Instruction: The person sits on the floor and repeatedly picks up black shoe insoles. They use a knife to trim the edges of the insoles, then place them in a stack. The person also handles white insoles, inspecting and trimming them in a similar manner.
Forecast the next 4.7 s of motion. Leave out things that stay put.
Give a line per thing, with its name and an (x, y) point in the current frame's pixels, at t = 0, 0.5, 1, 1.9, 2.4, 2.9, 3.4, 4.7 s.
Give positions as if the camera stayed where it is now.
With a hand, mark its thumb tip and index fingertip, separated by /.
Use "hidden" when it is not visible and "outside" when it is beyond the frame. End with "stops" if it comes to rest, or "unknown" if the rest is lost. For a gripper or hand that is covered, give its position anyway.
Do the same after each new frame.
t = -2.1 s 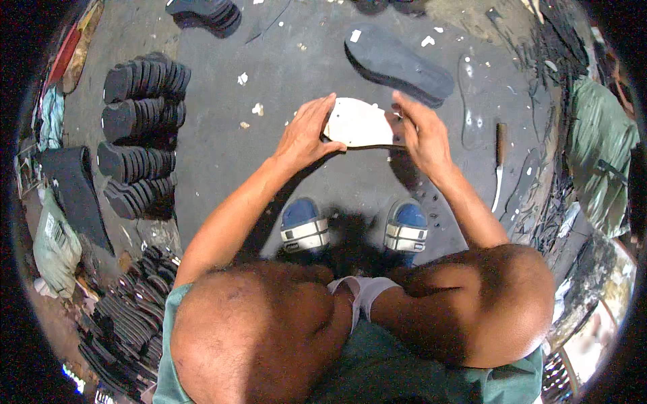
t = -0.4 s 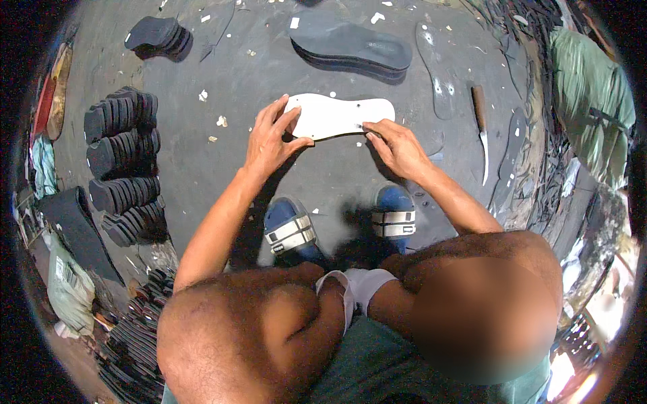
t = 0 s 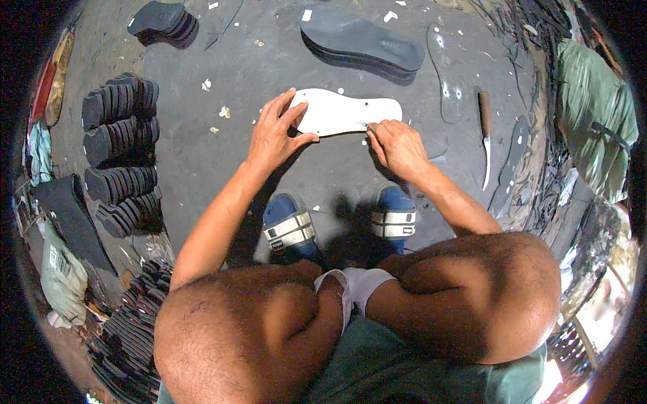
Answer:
white sole template: (346, 113) (338, 114) (330, 112) (331, 112) (334, 11) (369, 67) (397, 66) (442, 42)
stack of black soles: (362, 44) (362, 44) (362, 44) (362, 44) (362, 44) (333, 53) (251, 60) (159, 18)
small marking pen: (369, 126) (365, 107) (357, 101) (342, 90) hidden hidden hidden hidden
left hand: (314, 140)/(304, 103) (309, 141)/(300, 106) (312, 140)/(297, 97) (313, 143)/(289, 90) (330, 65)/(329, 72) (344, 59)/(311, 51) (255, 72)/(203, 59) (137, 5)/(125, 23)
right hand: (371, 137)/(374, 129) (367, 114)/(369, 109) (344, 115)/(343, 104) (347, 119)/(344, 91) (367, 39)/(366, 15) (371, 75)/(366, 70) (398, 83)/(395, 76) (441, 59)/(439, 52)

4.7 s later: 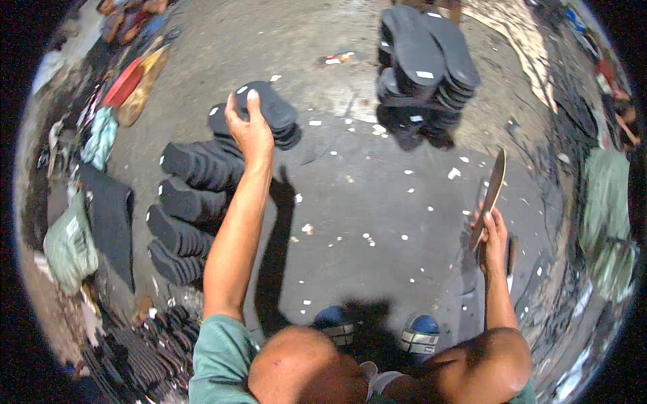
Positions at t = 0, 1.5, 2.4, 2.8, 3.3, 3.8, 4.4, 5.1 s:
white sole template: (490, 197) hidden hidden (394, 261) (397, 265) stops
stack of black soles: hidden (404, 268) (402, 260) (388, 284) stops
small marking pen: hidden hidden hidden (446, 238) (439, 253) (431, 264) (420, 277) hidden
left hand: (255, 91)/(235, 96) (382, 287)/(402, 245) (381, 281)/(418, 252) (363, 266)/(361, 225) (358, 282)/(363, 259) (365, 282)/(368, 253) (367, 284)/(368, 256) (367, 282)/(367, 247)
right hand: (487, 214)/(486, 204) (409, 296)/(418, 246) (405, 281)/(425, 242) (430, 270)/(442, 228) (435, 283)/(437, 255) (438, 285)/(435, 268) (419, 287)/(422, 278) (424, 261)/(428, 254)

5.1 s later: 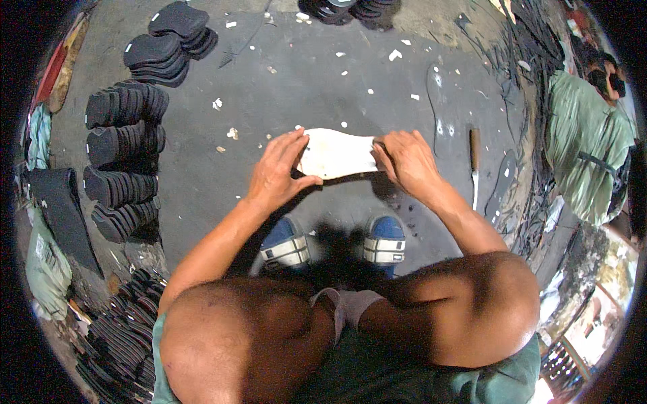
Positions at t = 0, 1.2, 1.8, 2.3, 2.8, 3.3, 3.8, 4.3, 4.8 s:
white sole template: (348, 155) (346, 96) (339, 153) (352, 152) (354, 150) (342, 152) (355, 145) (357, 152) (343, 152)
small marking pen: hidden hidden (361, 132) (378, 164) hidden hidden hidden hidden (367, 128)
left hand: (314, 180)/(307, 138) (310, 180)/(301, 137) (308, 178)/(305, 142) (315, 180)/(311, 143) (316, 177)/(315, 141) (308, 179)/(305, 144) (314, 176)/(302, 125) (320, 178)/(309, 127) (318, 180)/(307, 127)
right hand: (377, 148)/(381, 141) (374, 123)/(375, 88) (365, 171)/(359, 137) (386, 180)/(380, 157) (376, 175)/(381, 167) (372, 151)/(374, 150) (328, 164)/(327, 153) (319, 157)/(323, 152) (361, 162)/(359, 130)

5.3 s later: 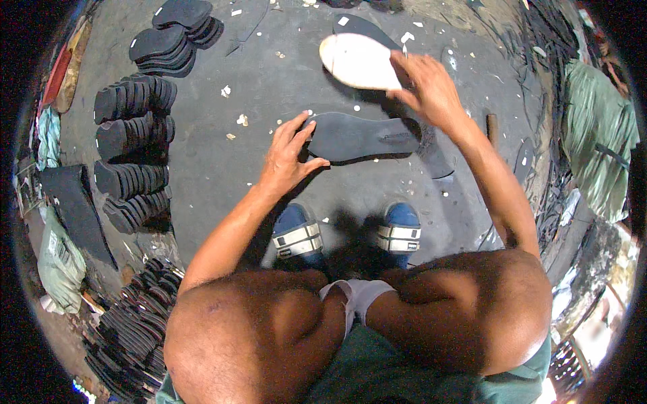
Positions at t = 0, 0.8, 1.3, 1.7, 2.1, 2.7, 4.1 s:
white sole template: (368, 63) (361, 136) (366, 136) (373, 135) (363, 132) (375, 134) (373, 63)
small marking pen: (393, 112) (409, 112) (394, 149) hidden hidden hidden (405, 54)
left hand: (323, 165)/(313, 120) (325, 163)/(319, 128) (329, 162)/(321, 127) (333, 161)/(328, 127) (329, 160)/(322, 126) (332, 160)/(320, 120) (327, 163)/(308, 112)
right hand: (393, 92)/(394, 56) (405, 149)/(401, 118) (398, 160)/(400, 150) (408, 147)/(411, 140) (391, 132)/(400, 131) (332, 140)/(340, 137) (395, 94)/(402, 57)

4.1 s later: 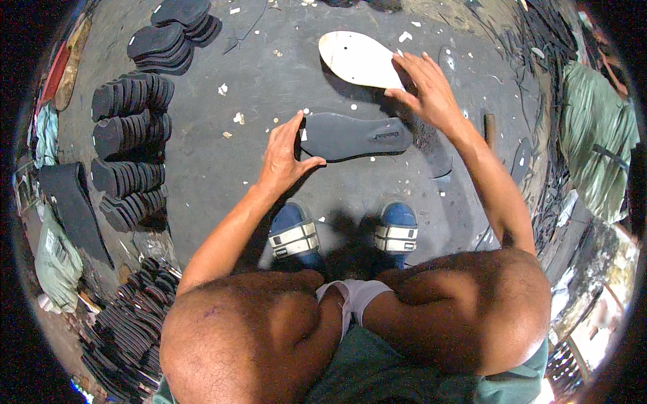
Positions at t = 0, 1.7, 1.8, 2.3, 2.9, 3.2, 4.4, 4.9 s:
white sole template: (368, 63) (356, 141) (357, 136) (344, 139) (360, 131) (362, 132) (357, 132) (361, 135)
left hand: (322, 163)/(303, 112) (324, 166)/(317, 132) (325, 166)/(318, 130) (319, 165)/(312, 132) (324, 162)/(310, 122) stops
right hand: (390, 94)/(397, 56) (384, 160)/(386, 153) (388, 149)/(389, 143) (375, 138)/(381, 138) (322, 142)/(326, 137) (327, 150)/(330, 144) (342, 136)/(342, 131) (325, 151)/(327, 140)

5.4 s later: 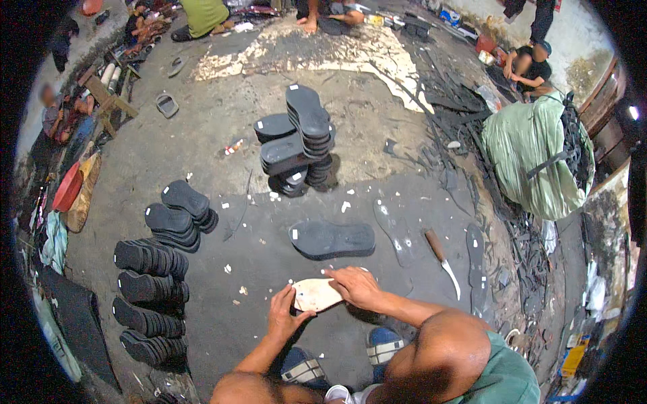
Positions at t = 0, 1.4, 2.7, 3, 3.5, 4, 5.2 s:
small marking pen: hidden (354, 269) (351, 291) (352, 293) hidden hidden hidden
right hand: (331, 288)/(323, 271) (360, 294)/(352, 272) (359, 297)/(353, 289) (356, 298)/(359, 294) (355, 300)/(357, 297) (349, 282)/(355, 281) (311, 295)/(311, 289)

